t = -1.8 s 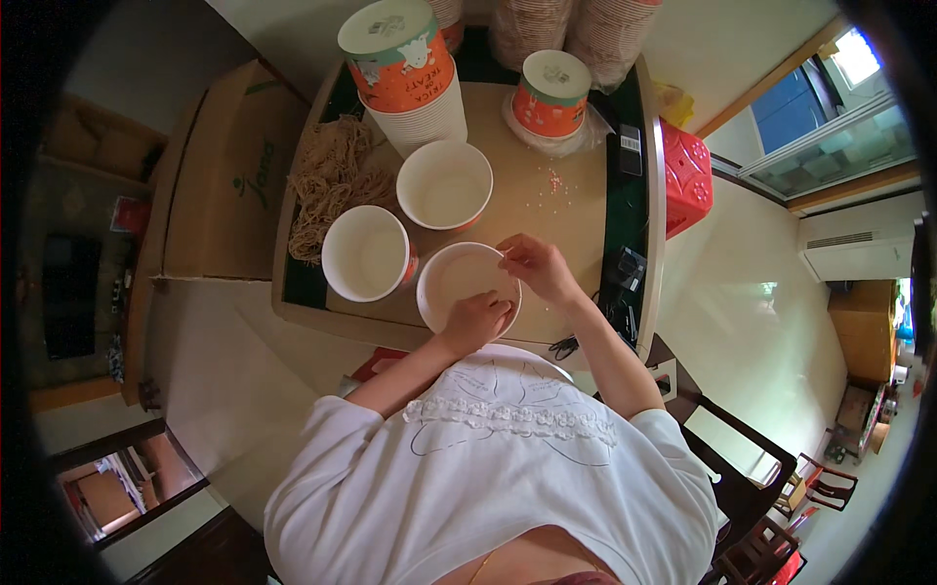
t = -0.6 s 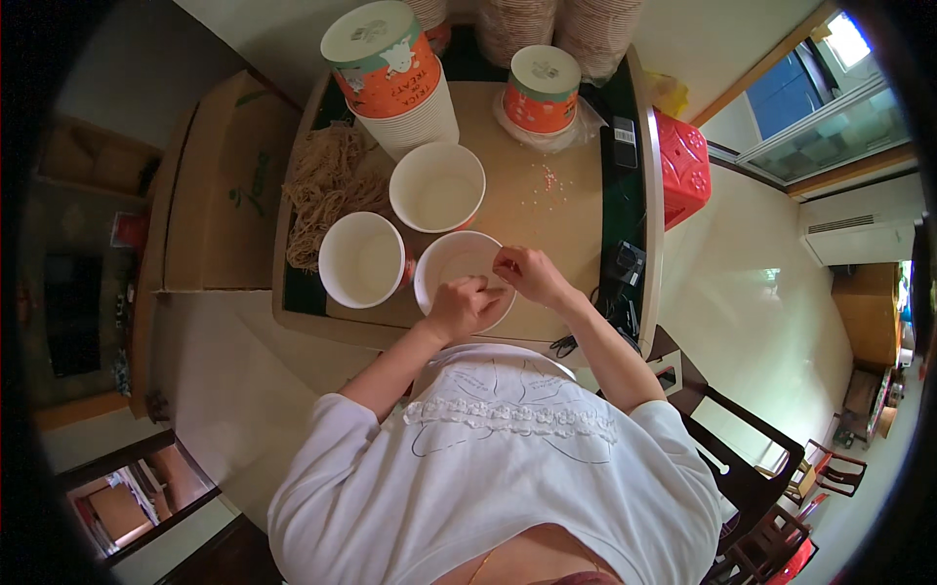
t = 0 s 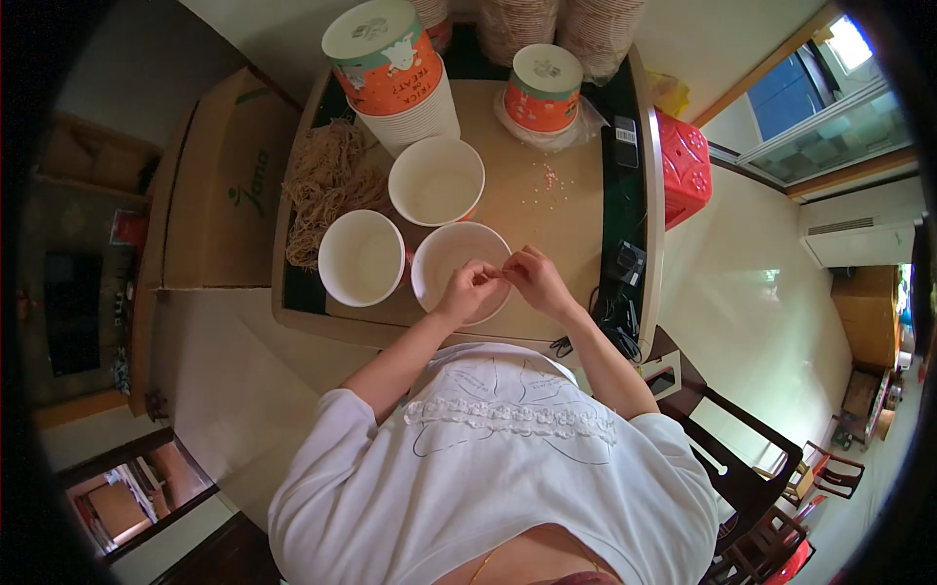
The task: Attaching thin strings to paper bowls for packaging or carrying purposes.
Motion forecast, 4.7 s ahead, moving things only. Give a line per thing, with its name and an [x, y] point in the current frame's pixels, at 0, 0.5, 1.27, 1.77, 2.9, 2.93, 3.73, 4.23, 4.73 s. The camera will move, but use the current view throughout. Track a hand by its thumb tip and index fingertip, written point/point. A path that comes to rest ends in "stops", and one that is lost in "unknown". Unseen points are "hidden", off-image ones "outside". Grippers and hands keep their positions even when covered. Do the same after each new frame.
left hand: [501, 280]/[498, 278] [494, 269]/[494, 272] [489, 269]/[486, 269] [488, 272]/[484, 269] [487, 276]/[494, 283] [488, 278]/[495, 284] [484, 274]/[489, 276] [489, 268]/[492, 266] [479, 276]/[480, 271]

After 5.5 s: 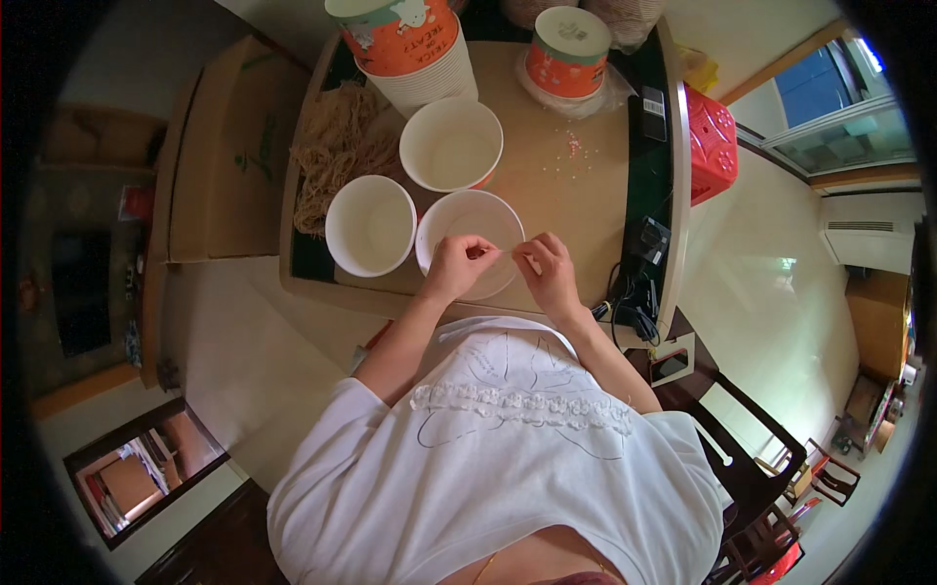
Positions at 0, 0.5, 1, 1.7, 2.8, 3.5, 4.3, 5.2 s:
orange Halloween paper bowl: [470, 244] [468, 245] [487, 250] [547, 287] [550, 285] [549, 283] [547, 262] [552, 257]
thin twine string: [505, 253] [510, 259] [521, 210] [549, 211] [558, 199] [555, 206] [537, 203] [519, 267]
left hand: [495, 253]/[493, 253] [505, 262]/[498, 262] [513, 184]/[509, 188] [538, 153]/[541, 157] [563, 163]/[559, 174] [566, 173]/[563, 179] [528, 191]/[531, 198] [514, 326]/[509, 330]
right hand: [517, 260]/[519, 254] [517, 263]/[519, 258] [544, 237]/[543, 234] [554, 234]/[552, 226] [555, 238]/[557, 225] [555, 235]/[556, 226] [547, 225]/[544, 206] [604, 299]/[597, 291]

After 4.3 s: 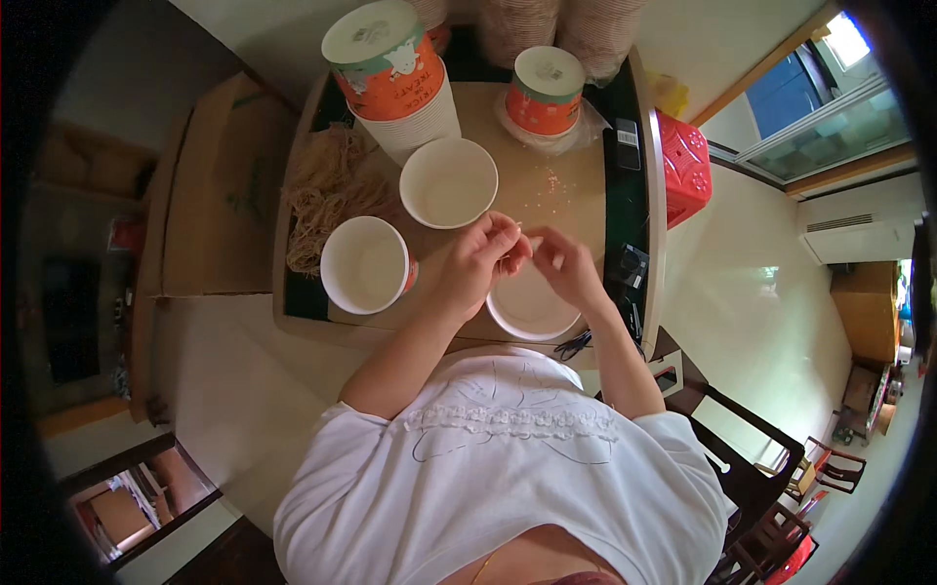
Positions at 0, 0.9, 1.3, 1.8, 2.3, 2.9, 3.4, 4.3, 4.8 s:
orange Halloween paper bowl: [533, 292] [537, 288] [537, 287] [494, 278] [509, 280] [502, 287] [487, 287] [490, 283] [498, 283]
thin twine string: [521, 238] [506, 299] [518, 265] [460, 295] [486, 310] [537, 305] [522, 273] [472, 308] [462, 297]
left hand: [513, 228]/[516, 234] [504, 356]/[499, 359] [558, 335]/[557, 320] [538, 306]/[529, 298] [527, 340]/[531, 332] [524, 367]/[527, 347] [527, 295]/[516, 284] [497, 319]/[499, 303] [504, 314]/[508, 306]
right hand: [531, 258]/[527, 240] [588, 324]/[581, 317] [583, 367]/[590, 358] [581, 334]/[576, 329] [535, 325]/[522, 333] [565, 275]/[554, 276] [542, 275]/[540, 271] [512, 310]/[515, 310] [524, 314]/[523, 311]

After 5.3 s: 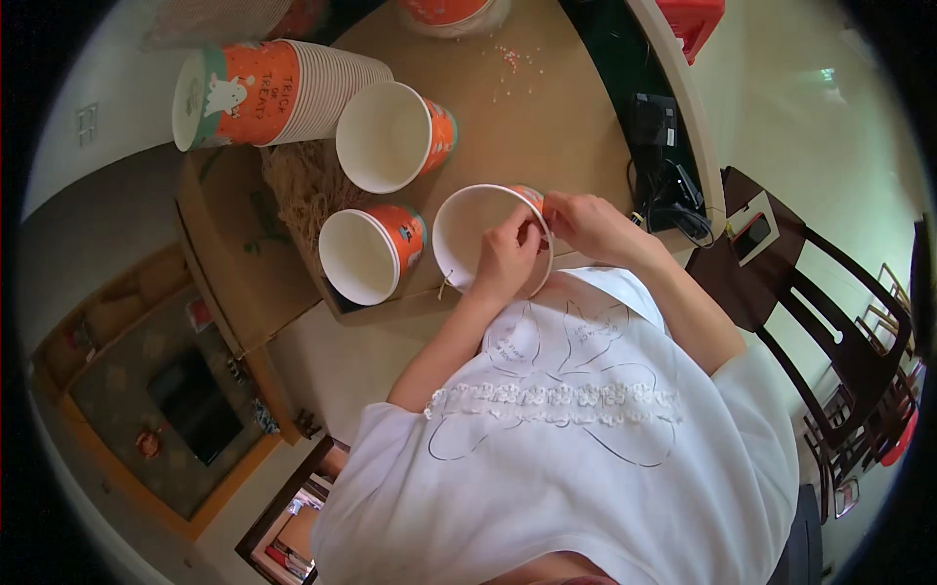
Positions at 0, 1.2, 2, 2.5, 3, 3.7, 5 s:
orange Halloween paper bowl: [493, 240] [490, 236] [484, 238] [483, 241] [482, 238] [478, 230] [463, 240]
thin twine string: [460, 273] [459, 277] [461, 271] [456, 274] [502, 231] [496, 216] [502, 208]
left hand: [536, 223]/[536, 222] [512, 216]/[514, 218] [531, 215]/[528, 212] [538, 227]/[535, 232] [525, 231]/[523, 225] [523, 224]/[520, 221] [496, 201]/[499, 204]
right hand: [558, 224]/[557, 220] [564, 225]/[564, 221] [521, 200]/[519, 195] [523, 207]/[521, 200] [519, 208]/[517, 203] [506, 199]/[507, 194] [511, 208]/[503, 199]

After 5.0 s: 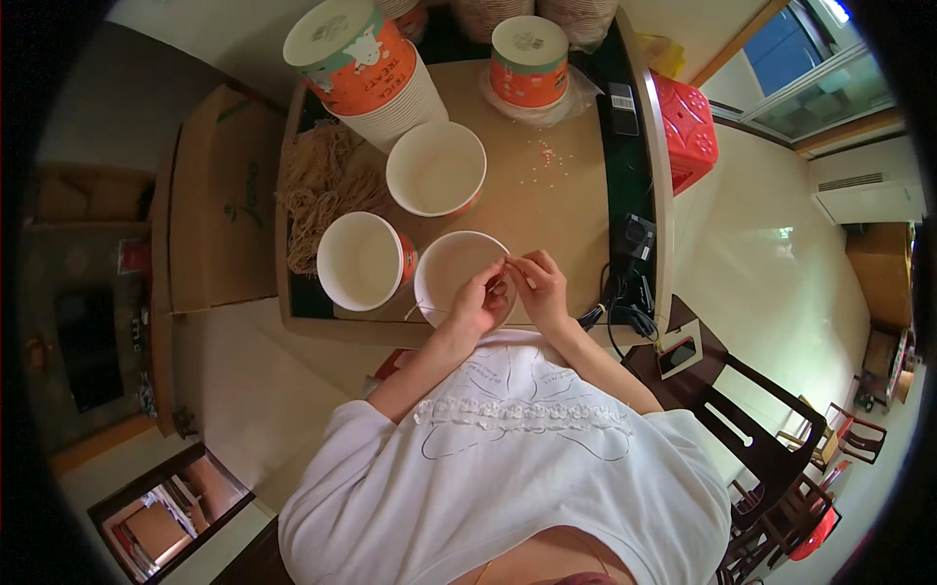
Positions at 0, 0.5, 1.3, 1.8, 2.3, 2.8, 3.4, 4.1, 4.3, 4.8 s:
orange Halloween paper bowl: [464, 282] [461, 281] [460, 282] [460, 282] [460, 282] [459, 281] [458, 282] [462, 282] [461, 284] [494, 298]
thin twine string: [504, 268] [503, 263] [499, 264] [494, 264] [494, 266] [493, 268] [491, 269] [495, 268] [495, 248] [503, 236]
left hand: [497, 261]/[498, 265] [496, 266]/[501, 263] [493, 265]/[494, 263] [488, 265]/[489, 263] [481, 264]/[481, 262] [488, 268]/[490, 262] [482, 265]/[486, 265] [483, 267]/[480, 265] [488, 233]/[482, 231] [498, 226]/[498, 228]
right hand: [515, 268]/[512, 259] [511, 266]/[510, 262] [506, 268]/[505, 261] [502, 271]/[504, 262] [506, 271]/[507, 266] [505, 270]/[506, 267] [505, 272]/[506, 270] [508, 266]/[511, 263] [507, 265]/[511, 254] [508, 240]/[512, 236]

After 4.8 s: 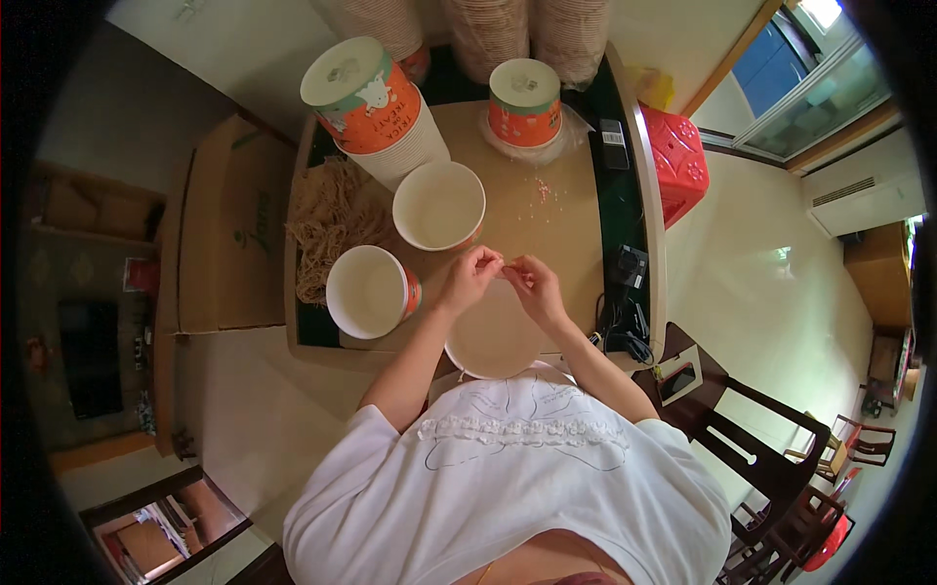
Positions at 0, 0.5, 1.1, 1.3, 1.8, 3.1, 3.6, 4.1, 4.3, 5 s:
orange Halloween paper bowl: [493, 328] [504, 325] [501, 326] [502, 325] [500, 327] [557, 70] [534, 66] [505, 66] [512, 69] [516, 93]
thin twine string: [501, 269] [499, 268] [508, 280] [504, 286] [519, 304] [578, 123] [485, 92] hidden hidden hidden
left hand: [496, 260]/[497, 262] [474, 255]/[476, 257] [499, 283]/[503, 285] [488, 292]/[485, 289] [516, 320]/[514, 315] [535, 117]/[535, 120] [486, 114]/[487, 109] [505, 153]/[509, 140] [525, 152]/[532, 132] [482, 178]/[477, 173]
right hand: [506, 272]/[509, 269] [527, 282]/[529, 281] [523, 286]/[521, 279] [524, 287]/[523, 274] [522, 291]/[519, 285] [631, 126]/[636, 125] [577, 109]/[575, 101] [522, 44]/[510, 23] [518, 54]/[507, 35] [537, 114]/[523, 102]

